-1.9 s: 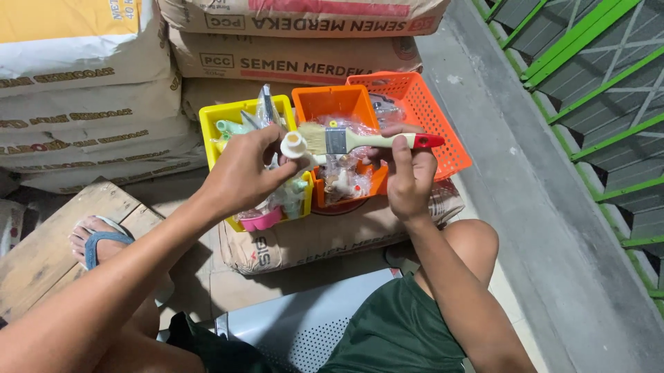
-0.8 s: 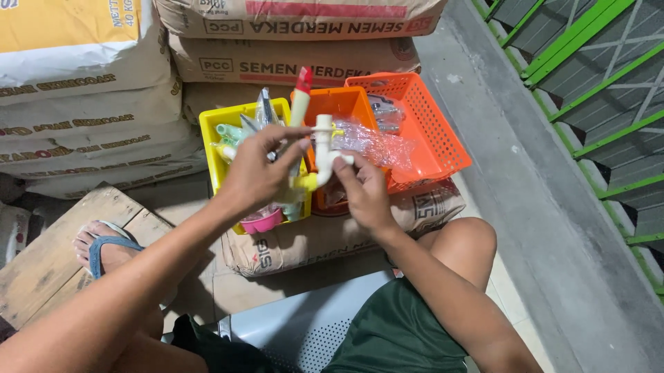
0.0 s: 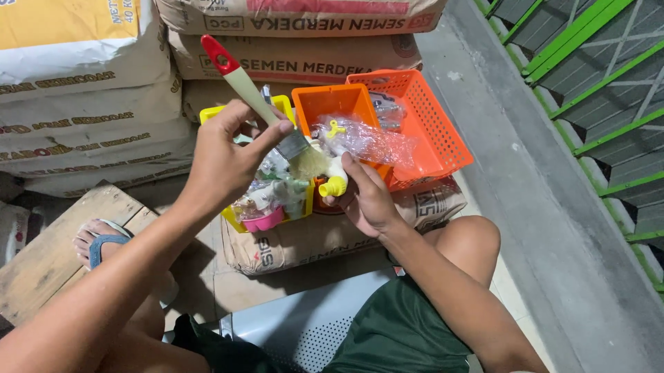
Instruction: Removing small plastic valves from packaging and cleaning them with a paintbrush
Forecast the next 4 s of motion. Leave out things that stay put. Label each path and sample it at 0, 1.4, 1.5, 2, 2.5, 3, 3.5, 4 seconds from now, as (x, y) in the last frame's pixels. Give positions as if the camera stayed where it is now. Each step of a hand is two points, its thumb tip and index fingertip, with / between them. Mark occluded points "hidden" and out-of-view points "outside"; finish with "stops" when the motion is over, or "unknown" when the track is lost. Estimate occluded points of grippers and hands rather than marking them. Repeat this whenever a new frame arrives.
paintbrush with red-tipped cream handle: (265, 109) (268, 139) (261, 128) (250, 121) (249, 121) (257, 128) stops
white plastic valve with yellow nozzle: (334, 170) (330, 160) (334, 167) (329, 168) (331, 168) (329, 158) (330, 153) (330, 148)
left hand: (288, 124)/(286, 120) (292, 148)/(293, 146) (285, 135)/(285, 134) (276, 127)/(276, 131) (276, 130)/(278, 124) (286, 136)/(290, 141) (288, 144)/(291, 145) (284, 138)/(287, 135)
right hand: (344, 157)/(325, 159) (349, 151)/(330, 143) (346, 155)/(327, 152) (348, 161)/(341, 149) (350, 153)/(329, 166) (350, 149)/(331, 160) (349, 156)/(334, 173) (350, 152)/(341, 174)

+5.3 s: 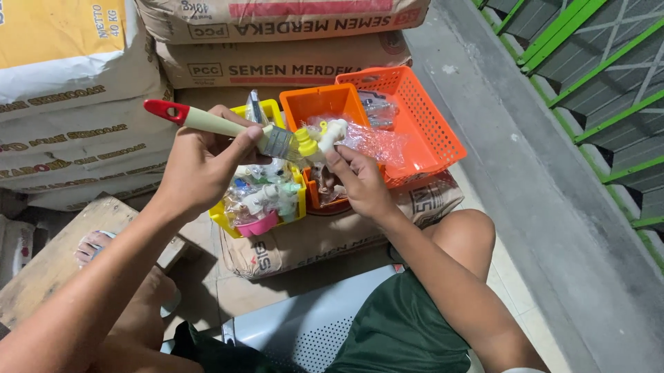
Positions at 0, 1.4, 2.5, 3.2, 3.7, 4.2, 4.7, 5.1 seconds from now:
paintbrush with red-tipped cream handle: (230, 128) (231, 128) (221, 121) (229, 127) (234, 125) (231, 130) (245, 140) (240, 131)
white plastic valve with yellow nozzle: (324, 145) (316, 148) (328, 145) (328, 149) (320, 160) (318, 158) (357, 118) (337, 149)
left hand: (260, 130)/(263, 127) (261, 127)/(265, 129) (251, 125)/(247, 121) (263, 135)/(263, 133) (263, 131)/(271, 135) (266, 141)/(270, 142) (277, 149)/(278, 151) (270, 138)/(267, 133)
right hand: (329, 154)/(322, 173) (316, 166)/(314, 168) (335, 164)/(338, 153) (328, 169)/(331, 158) (332, 167)/(326, 182) (335, 164)/(338, 185) (364, 129)/(354, 131) (331, 160)/(329, 187)

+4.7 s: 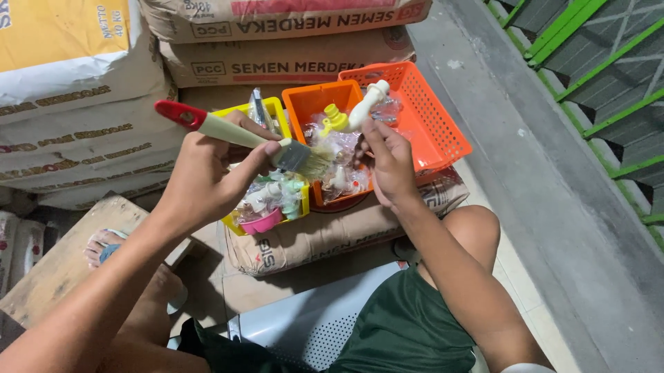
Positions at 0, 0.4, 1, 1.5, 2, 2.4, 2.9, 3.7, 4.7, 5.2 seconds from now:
paintbrush with red-tipped cream handle: (245, 138) (239, 128) (260, 151) (239, 126) (206, 105) (232, 128) (232, 124) (225, 120) (219, 114) (228, 117)
white plastic valve with yellow nozzle: (358, 114) (338, 146) (327, 148) (334, 144) (329, 145) (330, 149) (317, 181) (322, 157) (336, 145) (337, 146)
left hand: (277, 146)/(278, 149) (270, 135)/(267, 130) (289, 160)/(287, 155) (266, 128)/(265, 126) (242, 107)/(238, 102) (262, 135)/(260, 131) (259, 130)/(264, 135) (252, 120)/(258, 134) (245, 116)/(252, 117) (250, 119)/(261, 127)
right hand: (365, 126)/(355, 127) (332, 157)/(330, 184) (336, 162)/(320, 167) (340, 150)/(335, 175) (337, 155)/(319, 160) (338, 156)/(322, 162) (326, 182)/(304, 188) (332, 176)/(324, 145) (333, 160)/(338, 155) (330, 159)/(331, 151)

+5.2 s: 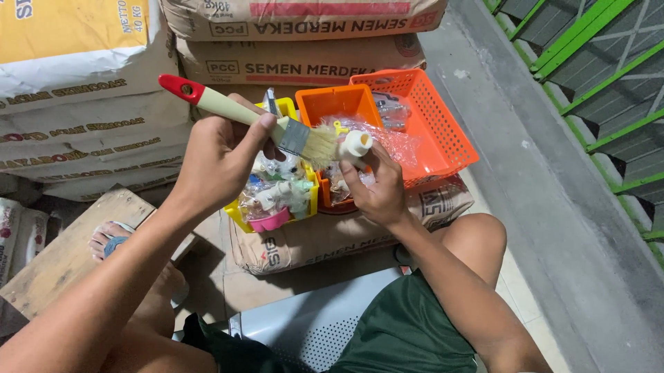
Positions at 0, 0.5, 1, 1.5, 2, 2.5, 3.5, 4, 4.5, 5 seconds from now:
paintbrush with red-tipped cream handle: (249, 116) (251, 114) (241, 118) (255, 125) (250, 119) (254, 127) (259, 131) (260, 133) (255, 125) (241, 109)
white plastic valve with yellow nozzle: (351, 149) (349, 155) (348, 146) (339, 155) (343, 160) (348, 155) (338, 155) (344, 152) (341, 158) (357, 142)
left hand: (271, 118)/(280, 127) (272, 117)/(277, 137) (265, 120)/(266, 128) (279, 132)/(281, 126) (275, 128)/(277, 116) (276, 136)/(280, 126) (284, 138)/(286, 131) (280, 140)/(284, 131) (275, 135)/(280, 137) (272, 115)/(273, 121)
right hand: (343, 162)/(344, 154) (345, 167)/(344, 157) (348, 161)/(345, 166) (332, 172)/(334, 165) (339, 172)/(340, 142) (340, 168)/(344, 141) (333, 171)/(339, 168) (334, 168)/(338, 158) (337, 170)/(337, 151) (360, 159)/(352, 157)

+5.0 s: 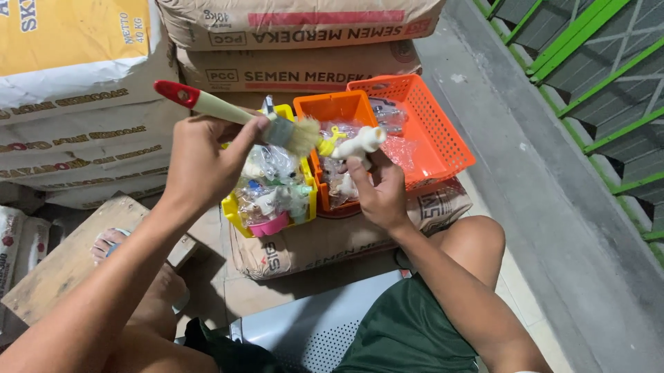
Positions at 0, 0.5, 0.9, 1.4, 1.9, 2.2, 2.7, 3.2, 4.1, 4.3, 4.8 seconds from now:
paintbrush with red-tipped cream handle: (239, 115) (249, 135) (258, 138) (259, 138) (266, 150) (258, 143) (271, 152) (253, 140) (278, 168) (263, 146) (243, 129)
white plastic valve with yellow nozzle: (353, 146) (338, 159) (315, 207) (321, 204) (336, 171) (328, 184) (335, 170) (325, 189) (334, 166) (344, 150) (351, 150)
left hand: (269, 121)/(270, 127) (272, 146)/(276, 135) (281, 148)/(284, 137) (281, 155)/(287, 142) (289, 168)/(295, 151) (286, 158)/(293, 140) (290, 167)/(299, 152) (282, 149)/(283, 132) (297, 176)/(302, 161) (286, 159)/(287, 142) (268, 136)/(269, 122)
right hand: (356, 163)/(348, 161) (349, 159)/(333, 173) (325, 198)/(338, 217) (322, 198)/(327, 218) (348, 175)/(343, 187) (338, 183)/(338, 200) (347, 171)/(341, 184) (326, 188)/(328, 211) (331, 172)/(328, 170) (343, 165)/(338, 165) (349, 160)/(352, 140)

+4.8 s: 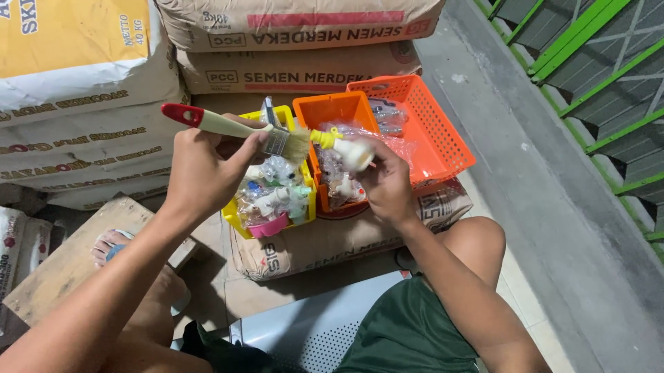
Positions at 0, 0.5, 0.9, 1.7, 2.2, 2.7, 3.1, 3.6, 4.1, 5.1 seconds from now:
paintbrush with red-tipped cream handle: (239, 130) (235, 130) (251, 136) (296, 113) (305, 113) (294, 115) (249, 127) (247, 159) (229, 150) (241, 151)
white plastic valve with yellow nozzle: (348, 150) (326, 176) (337, 170) (335, 155) (338, 152) (343, 161) (335, 161) (334, 153) (325, 169) (322, 166)
left hand: (264, 137)/(265, 123) (269, 140)/(267, 138) (283, 146)/(281, 131) (148, 263)/(112, 245) (163, 269)/(104, 233) (215, 127)/(201, 105) (267, 128)/(283, 133) (264, 153)/(275, 146) (243, 144)/(257, 142) (251, 148)/(262, 140)
right hand: (346, 161)/(349, 141) (337, 176)/(334, 155) (339, 179)/(340, 157) (348, 152)/(336, 155) (353, 153)/(339, 144) (358, 159)/(343, 148) (354, 160)/(345, 170) (341, 161)/(335, 162) (329, 173)/(329, 151) (330, 174)/(330, 154)

